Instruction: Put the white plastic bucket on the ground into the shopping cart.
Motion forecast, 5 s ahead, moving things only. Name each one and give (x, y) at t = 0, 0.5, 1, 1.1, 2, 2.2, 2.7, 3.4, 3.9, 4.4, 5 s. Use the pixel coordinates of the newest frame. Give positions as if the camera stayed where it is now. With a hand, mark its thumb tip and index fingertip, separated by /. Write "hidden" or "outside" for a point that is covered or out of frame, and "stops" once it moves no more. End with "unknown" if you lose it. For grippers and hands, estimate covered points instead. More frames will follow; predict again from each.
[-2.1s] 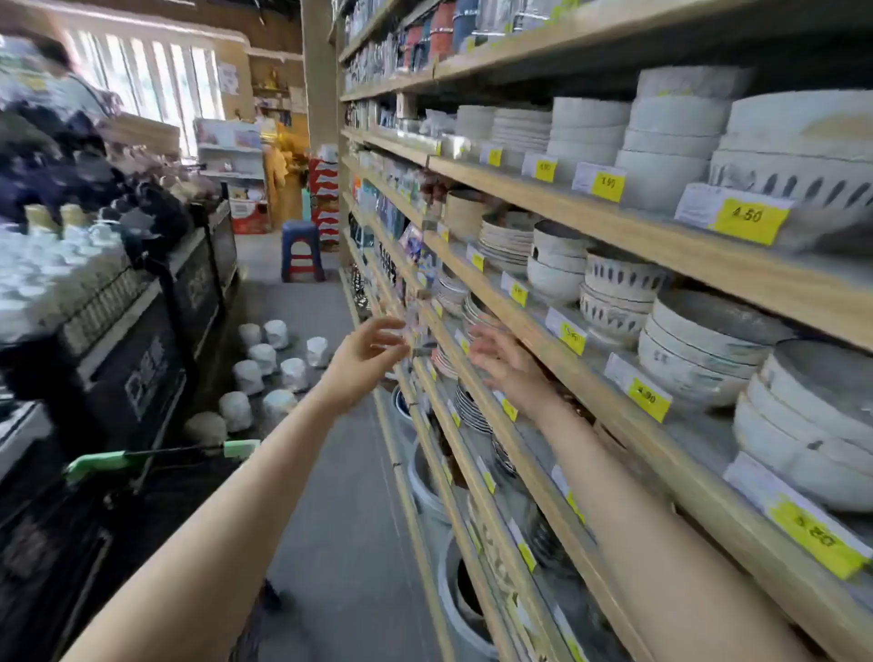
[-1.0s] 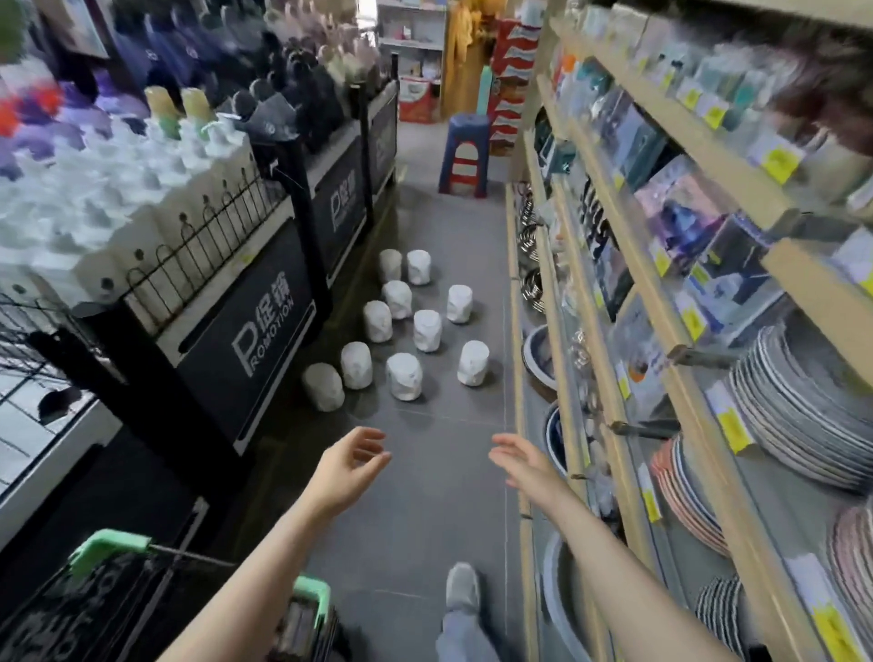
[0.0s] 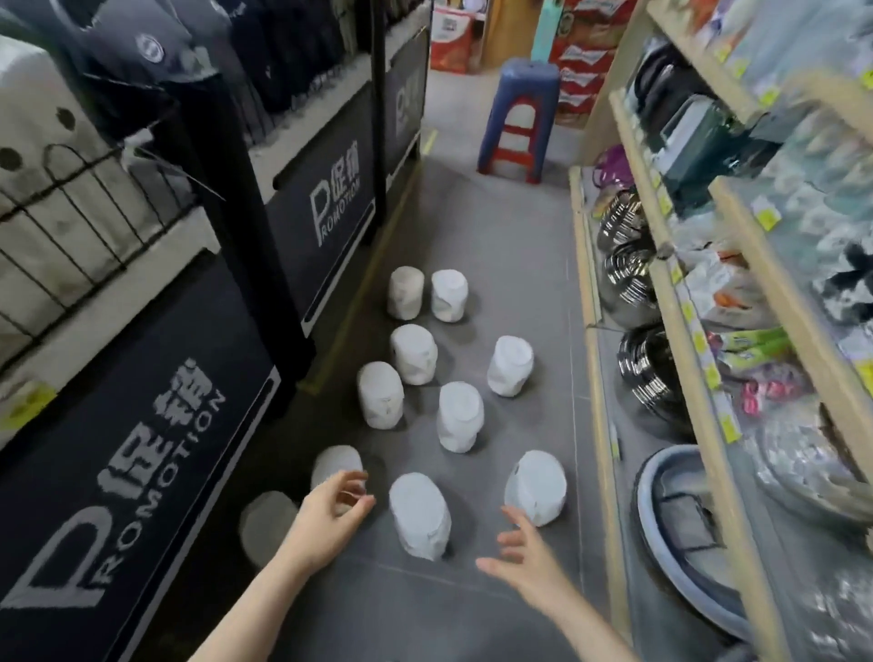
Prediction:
white plastic detergent bucket: (420, 515) (420, 513) (428, 501) (428, 498) (430, 440) (405, 570) hidden hidden hidden hidden hidden
left hand: (372, 497)/(371, 478) (407, 510)/(392, 480) (422, 521)/(400, 471) (422, 517)/(406, 473) (418, 427)/(382, 403) (382, 554)/(322, 482) unknown
right hand: (470, 577)/(495, 508) (427, 541)/(436, 537) (452, 500)/(453, 512) (451, 492)/(450, 504) (475, 368)/(465, 371) (451, 425)/(437, 418) unknown

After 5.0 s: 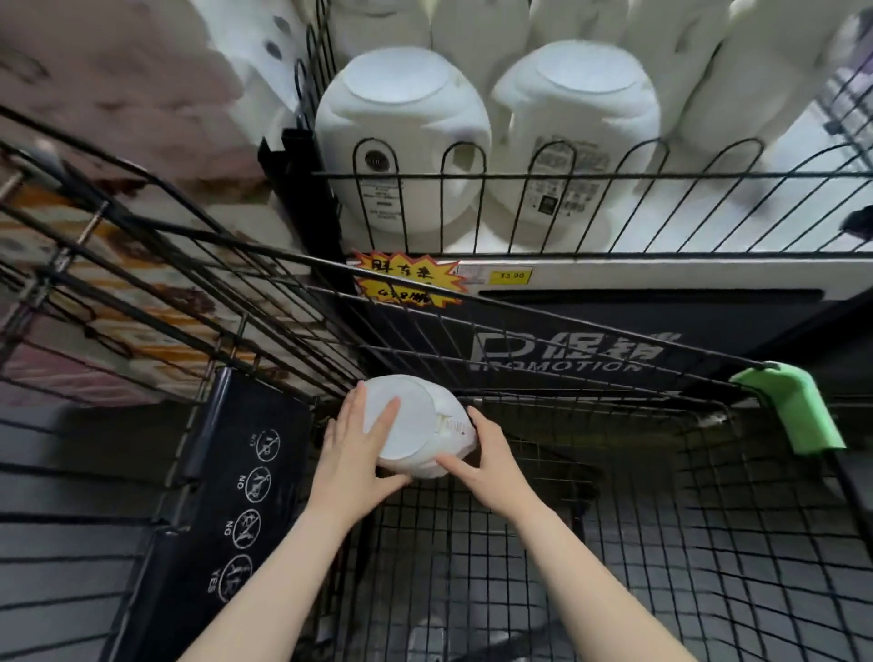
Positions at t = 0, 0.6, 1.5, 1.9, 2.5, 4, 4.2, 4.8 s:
left hand: (409, 472)/(396, 393) outside outside outside outside outside unknown
right hand: (436, 452)/(463, 403) outside outside outside outside outside unknown

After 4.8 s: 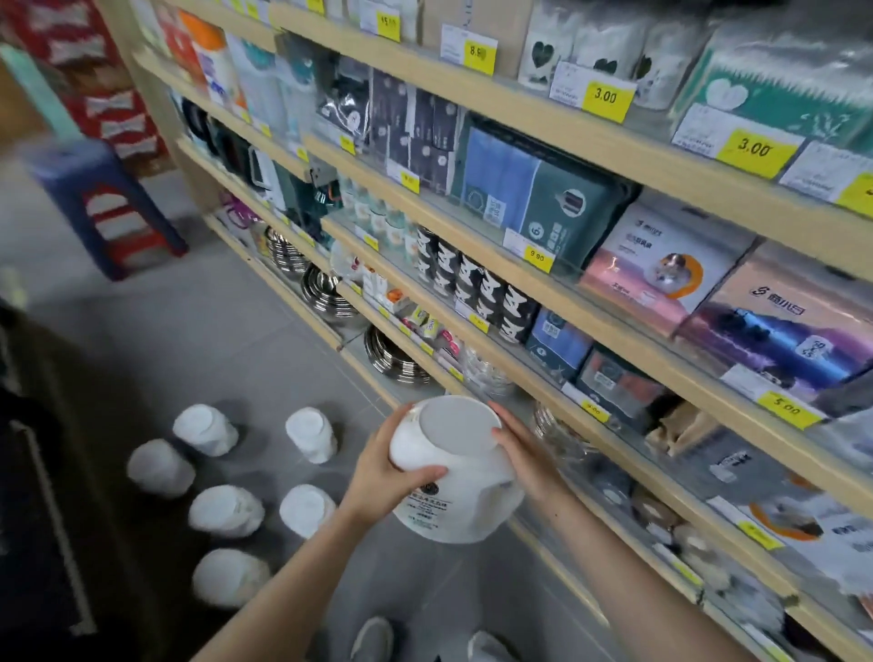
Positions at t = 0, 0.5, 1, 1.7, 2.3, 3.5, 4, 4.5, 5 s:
white plastic detergent bucket: (456, 468) (462, 575) outside hidden hidden hidden hidden hidden hidden
left hand: (449, 470)/(419, 404) (466, 584)/(378, 548) outside unknown
right hand: (487, 423)/(479, 397) (445, 499)/(418, 478) outside unknown

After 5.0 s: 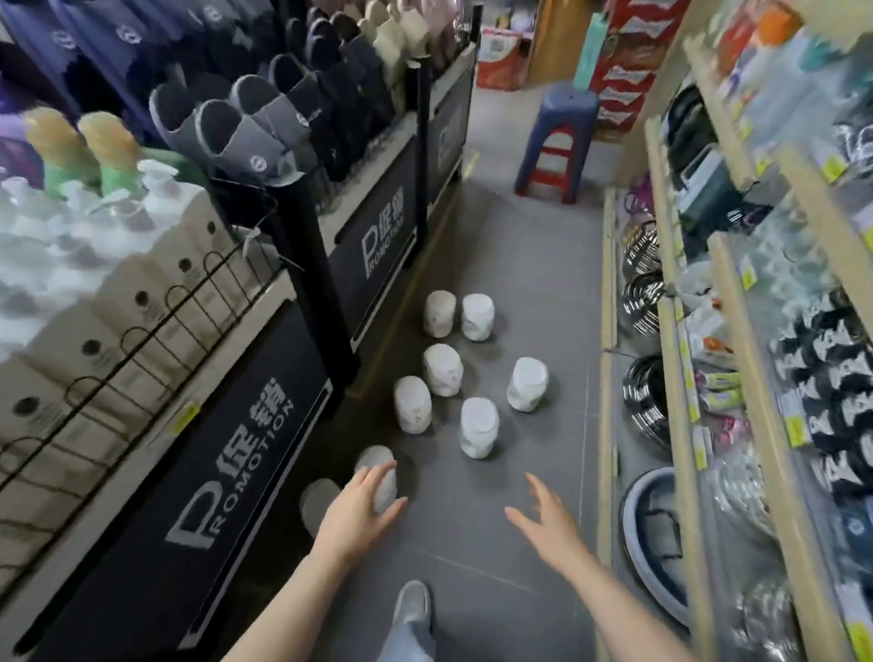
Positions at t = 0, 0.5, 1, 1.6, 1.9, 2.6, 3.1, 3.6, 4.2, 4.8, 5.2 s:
white plastic detergent bucket: (527, 384) (527, 384) (527, 384) (534, 381) (534, 383) (560, 336) (563, 293) (484, 381) outside hidden hidden
left hand: (406, 496)/(394, 458) (501, 343)/(495, 324) (529, 352)/(524, 341) (532, 373)/(527, 361) (528, 394)/(534, 362) (563, 321)/(559, 301) (575, 265)/(559, 242) (490, 352)/(442, 319) outside unknown
right hand: (503, 508)/(526, 472) (563, 372)/(586, 362) (540, 374)/(556, 356) (544, 391)/(556, 374) (533, 397)/(551, 373) (575, 320)/(584, 308) (595, 257)/(592, 246) (510, 345)/(490, 309) outside unknown

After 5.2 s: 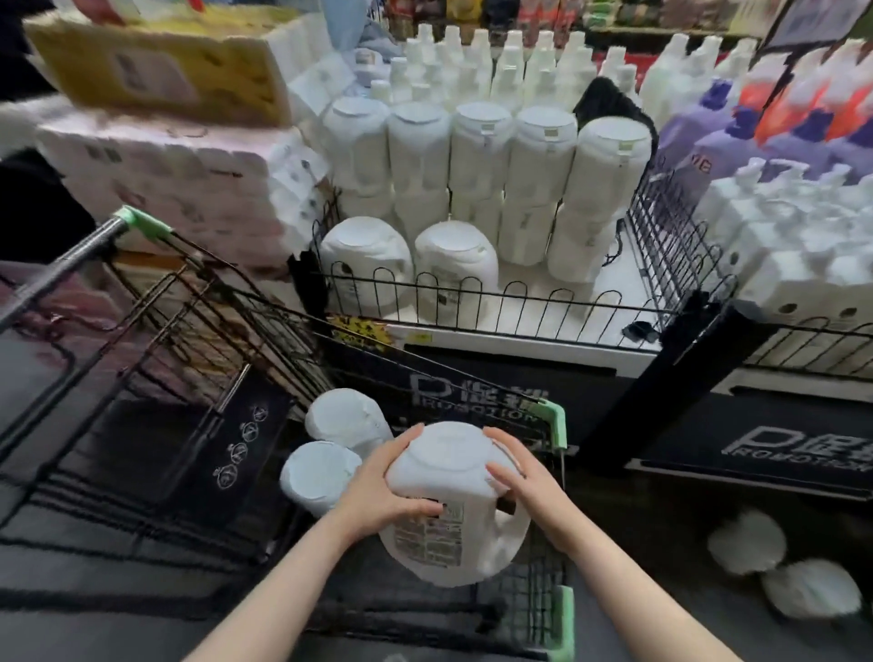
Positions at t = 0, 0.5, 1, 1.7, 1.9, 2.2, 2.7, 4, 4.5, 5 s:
white plastic detergent bucket: (454, 502) (358, 520) (347, 546) (325, 545) (307, 549) (301, 560) (283, 577) hidden hidden hidden
left hand: (448, 506)/(428, 424) (337, 560)/(356, 484) (313, 600)/(352, 517) (296, 572)/(323, 513) (282, 575)/(308, 514) (272, 581)/(303, 527) (255, 588)/(287, 530) outside outside outside
right hand: (479, 464)/(477, 427) (364, 517)/(372, 477) (352, 545)/(366, 509) (360, 521)/(359, 531) (329, 519)/(335, 537) (308, 551)/(329, 562) (298, 558)/(307, 561) outside outside outside

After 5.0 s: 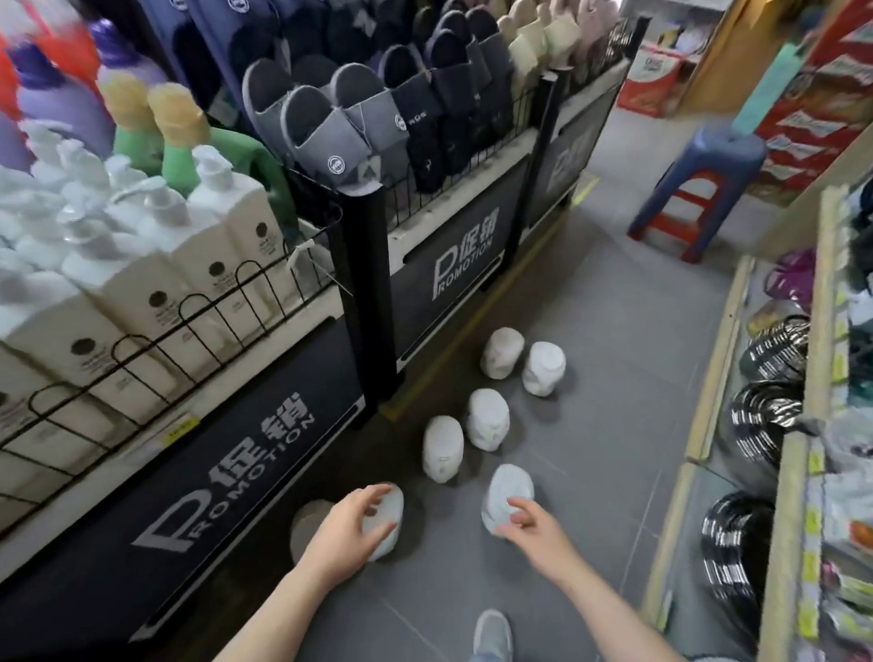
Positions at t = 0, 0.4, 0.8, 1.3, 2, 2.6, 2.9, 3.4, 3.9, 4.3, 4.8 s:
white plastic detergent bucket: (507, 498) (507, 498) (507, 502) (531, 500) (541, 483) (582, 432) (525, 482) outside outside hidden hidden
left hand: (394, 519)/(393, 485) (474, 472)/(474, 454) (512, 472)/(515, 457) (514, 500)/(518, 470) (539, 466)/(541, 439) (589, 386)/(580, 358) (523, 443)/(505, 396) outside unknown
right hand: (494, 529)/(501, 504) (512, 501)/(527, 485) (517, 494)/(530, 479) (540, 483)/(551, 469) (561, 479)/(572, 460) (633, 405)/(640, 381) (583, 445)/(574, 404) outside/(292, 599) unknown

